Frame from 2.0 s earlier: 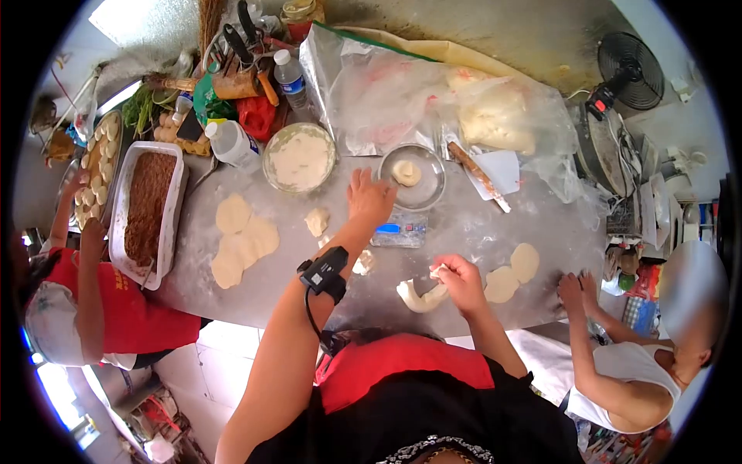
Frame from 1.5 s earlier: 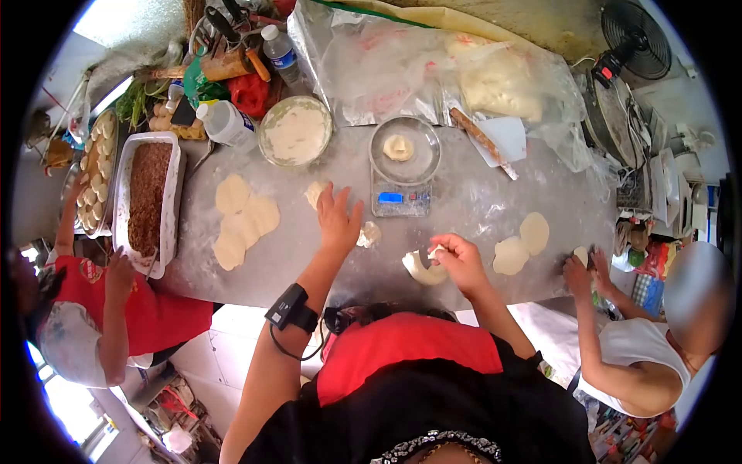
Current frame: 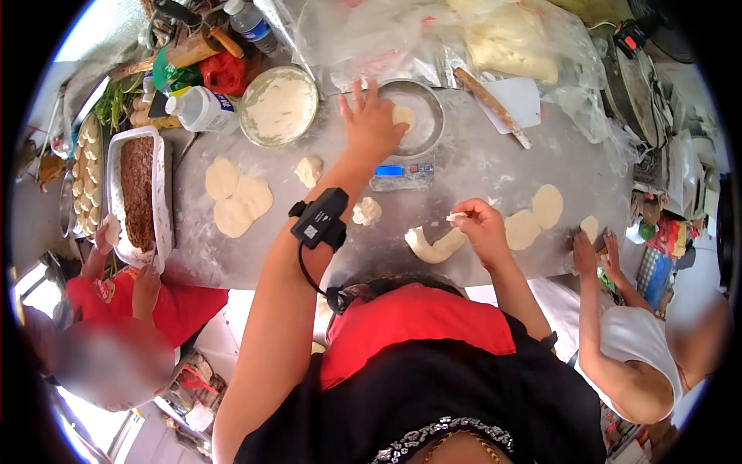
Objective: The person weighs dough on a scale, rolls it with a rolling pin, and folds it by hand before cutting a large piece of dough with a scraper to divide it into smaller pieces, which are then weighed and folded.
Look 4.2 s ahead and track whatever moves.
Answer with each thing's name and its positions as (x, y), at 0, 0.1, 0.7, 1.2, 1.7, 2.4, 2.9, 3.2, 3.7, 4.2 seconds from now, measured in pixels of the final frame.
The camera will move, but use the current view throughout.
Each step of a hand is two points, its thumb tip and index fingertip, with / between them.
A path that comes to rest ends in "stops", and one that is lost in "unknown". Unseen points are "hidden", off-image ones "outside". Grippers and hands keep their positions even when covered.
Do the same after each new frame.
swirled dough ball: (402, 117) (407, 131) (272, 173) stops
small dough lump: (308, 171) (308, 171) (308, 171) (367, 130) (389, 133) (389, 133) (411, 201) (390, 174) (381, 121) (381, 121)
small dough lump: (321, 195) (321, 195) (321, 195) (337, 210) (354, 226) (368, 246) stops
left hand: (399, 122)/(393, 105) (403, 134)/(400, 119) (282, 176)/(269, 162) (371, 137)/(366, 116) (359, 232)/(355, 217) (378, 131)/(371, 114) (424, 218)/(423, 187) (400, 174)/(397, 162) (342, 171)/(346, 171) (394, 224)/(393, 211)
right hand: (459, 220)/(455, 211) (459, 220)/(454, 212) (442, 251)/(438, 245) (438, 260)/(433, 253) (446, 262)/(441, 254) (447, 240)/(444, 233) (427, 206)/(433, 181) (451, 220)/(448, 190) (465, 216)/(461, 202) (456, 222)/(455, 205)

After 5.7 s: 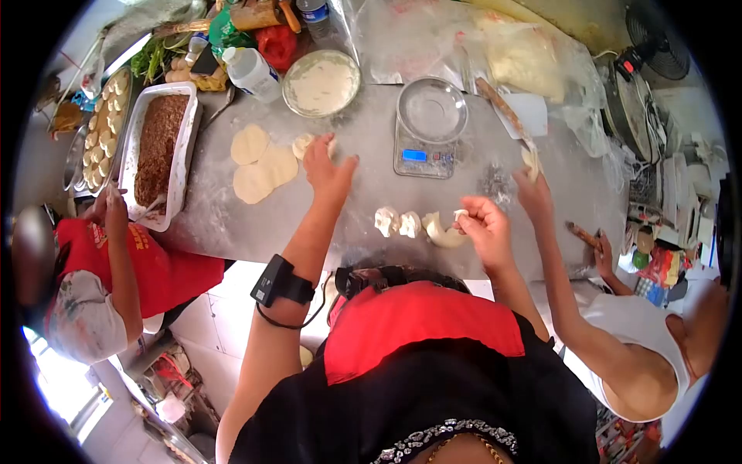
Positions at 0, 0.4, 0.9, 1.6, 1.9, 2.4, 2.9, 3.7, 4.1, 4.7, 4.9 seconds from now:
long dough strip: (444, 237) (444, 237) (444, 237) (444, 237) (444, 237) (448, 234) (450, 225) (462, 221) stops
small dough lump: (330, 145) (569, 176) stops
small dough lump: (386, 220) (391, 181) (379, 212) (388, 232) (388, 232) (426, 171) (447, 104) (447, 104) (458, 111) (438, 113) (434, 105)
small dough lump: (409, 224) (409, 224) (409, 224) (409, 224) (409, 224) (412, 194) (385, 195) stops
left hand: (348, 154)/(331, 139) (398, 187)/(395, 170) (384, 168)/(362, 155) (329, 231)/(331, 225) (379, 241)/(384, 210) (423, 181)/(424, 166) (365, 158)/(354, 145) (428, 144)/(421, 130) (461, 115)/(457, 102) (437, 102)/(434, 86) (410, 98)/(406, 89)
right hand: (463, 217)/(462, 203) (454, 234)/(451, 222) (452, 230)/(446, 220) (480, 237)/(481, 237) (462, 236)/(462, 236) (442, 249)/(444, 230) (441, 223)/(435, 220) (468, 225)/(464, 217) (493, 152)/(489, 146) (495, 170)/(496, 162) (491, 202)/(491, 194)

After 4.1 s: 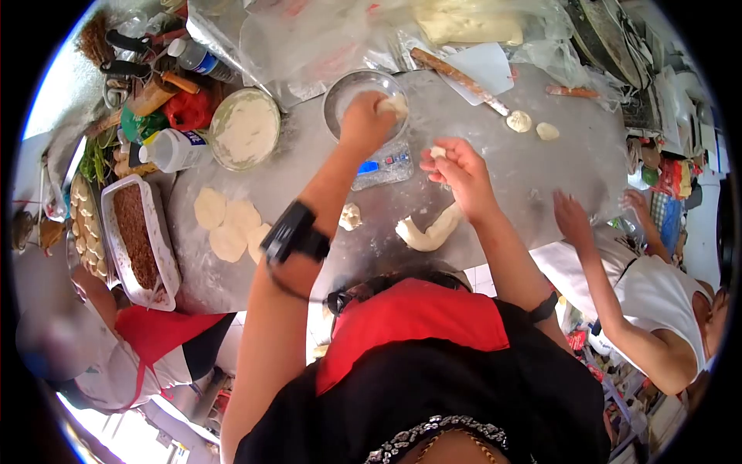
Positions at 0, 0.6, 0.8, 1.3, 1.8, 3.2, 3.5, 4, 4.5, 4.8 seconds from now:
small dough lump: (392, 107) (368, 119) (361, 112) (361, 112) (361, 112) (509, 161) (502, 167) (504, 174) stops
small dough lump: (349, 216) (349, 216) (349, 216) (349, 216) (349, 216) (355, 215) (364, 120) (376, 110) stops
left hand: (393, 114)/(386, 98) (359, 113)/(352, 92) (324, 124)/(320, 112) (339, 123)/(335, 111) (350, 110)/(348, 99) (359, 222)/(349, 206) (358, 154)/(357, 128) (337, 216)/(335, 204) (336, 178)/(335, 166) (343, 205)/(341, 194)
right hand: (439, 155)/(434, 146) (448, 173)/(449, 161) (457, 202)/(456, 191) (440, 210)/(438, 198) (415, 219)/(419, 218) (513, 164)/(516, 156) (484, 176)/(490, 163) (416, 223)/(414, 211) (417, 198)/(416, 186) (402, 130)/(405, 119)

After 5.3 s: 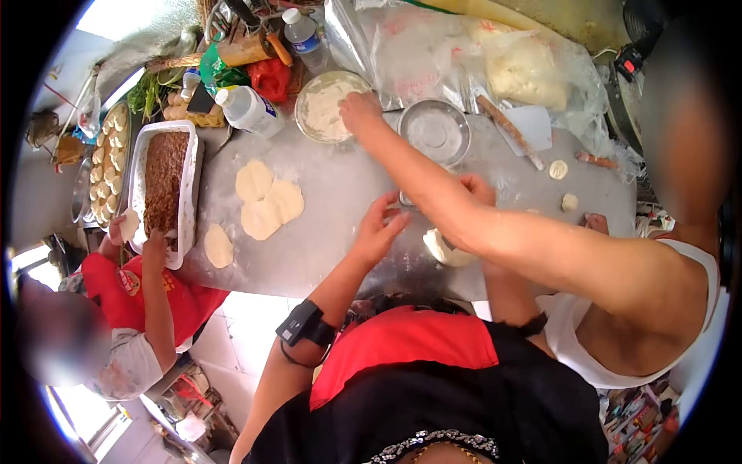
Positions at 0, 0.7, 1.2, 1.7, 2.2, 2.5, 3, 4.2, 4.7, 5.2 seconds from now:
long dough strip: (448, 253) (448, 253) (448, 253) (448, 253) (448, 253) (448, 253) (448, 253) (450, 259) (458, 272) (490, 275)
small dough lump: (440, 138) (440, 138) (440, 138) (440, 138) (440, 138) (441, 143) (412, 207) (299, 132) stops
left hand: (403, 214)/(401, 198) (425, 161)/(432, 150) (373, 220)/(375, 220) (375, 189)/(376, 187) (429, 136)/(422, 119) (443, 146)/(442, 129) (418, 208)/(419, 196) (377, 239)/(376, 224) (448, 268)/(448, 253) (330, 175)/(309, 162)
right hand: (448, 186)/(450, 182) (456, 263)/(457, 260) (456, 260)/(455, 256) (460, 245)/(457, 242) (526, 212)/(532, 203) (517, 199)/(520, 194) (414, 217)/(417, 216) (437, 267)/(440, 255) (433, 284)/(434, 277) (517, 233)/(518, 237)

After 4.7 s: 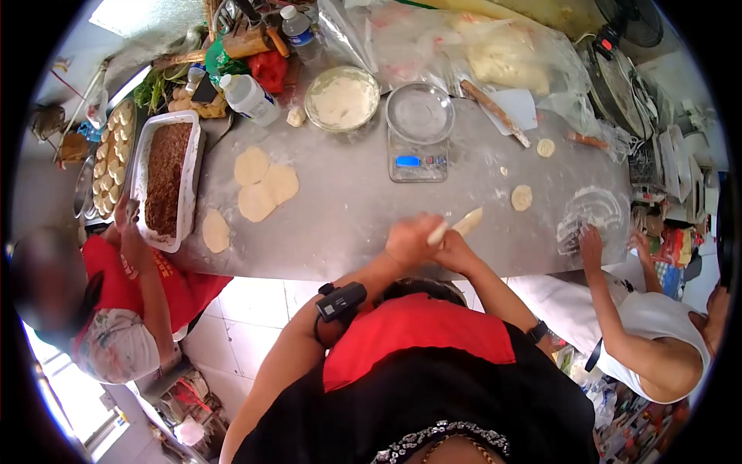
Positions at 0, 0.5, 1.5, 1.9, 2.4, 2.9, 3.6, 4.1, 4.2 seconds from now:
long dough strip: (446, 230) (483, 229) (450, 209) (430, 210) (435, 217) (424, 218) (465, 209) stops
small dough lump: (296, 116) (296, 116) hidden hidden (312, 202) (318, 203) stops
smooth dough ball: hidden hidden hidden hidden hidden hidden (421, 192) (437, 199) (433, 194)
left hand: (438, 232)/(437, 217) (322, 150)/(303, 141) (313, 164)/(315, 149) (327, 219)/(323, 199) (338, 225)/(334, 204) (430, 217)/(424, 201) (431, 187)/(427, 174) (447, 200)/(441, 167) (442, 194)/(436, 166)
right hand: (424, 251)/(425, 246) (504, 193)/(505, 196) (430, 206)/(431, 205) (413, 217)/(420, 205) (446, 229)/(448, 209) (424, 221)/(424, 211) (461, 170)/(445, 166) (455, 165)/(426, 164) (461, 159)/(433, 159)

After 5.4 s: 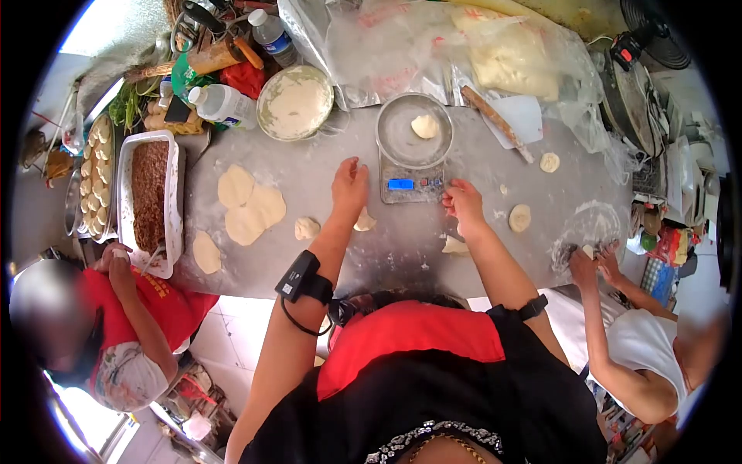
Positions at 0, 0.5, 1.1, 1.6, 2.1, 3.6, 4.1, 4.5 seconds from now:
long dough strip: (456, 245) (456, 245) (456, 245) (456, 245) (452, 252) (403, 267) (407, 265) (411, 263)
ragged dough chunk: (365, 220) (365, 220) (406, 243) (409, 249) (410, 261) hidden hidden hidden
smooth dough ball: (424, 126) (424, 126) (424, 124) (395, 215) (387, 253) (395, 264) (415, 207) (432, 157)
left hand: (363, 167)/(355, 159) (364, 197)/(356, 188) (406, 252)/(411, 239) (401, 206)/(406, 203) (395, 258)/(401, 249) (401, 255)/(407, 243) (411, 236)/(403, 212) (355, 211)/(334, 185)
right hand: (448, 190)/(450, 182) (468, 212)/(467, 207) (438, 134)/(442, 127) (439, 215)/(442, 211) (449, 255)/(446, 253) (404, 267)/(404, 255) (444, 226)/(399, 225) (414, 168)/(416, 150)

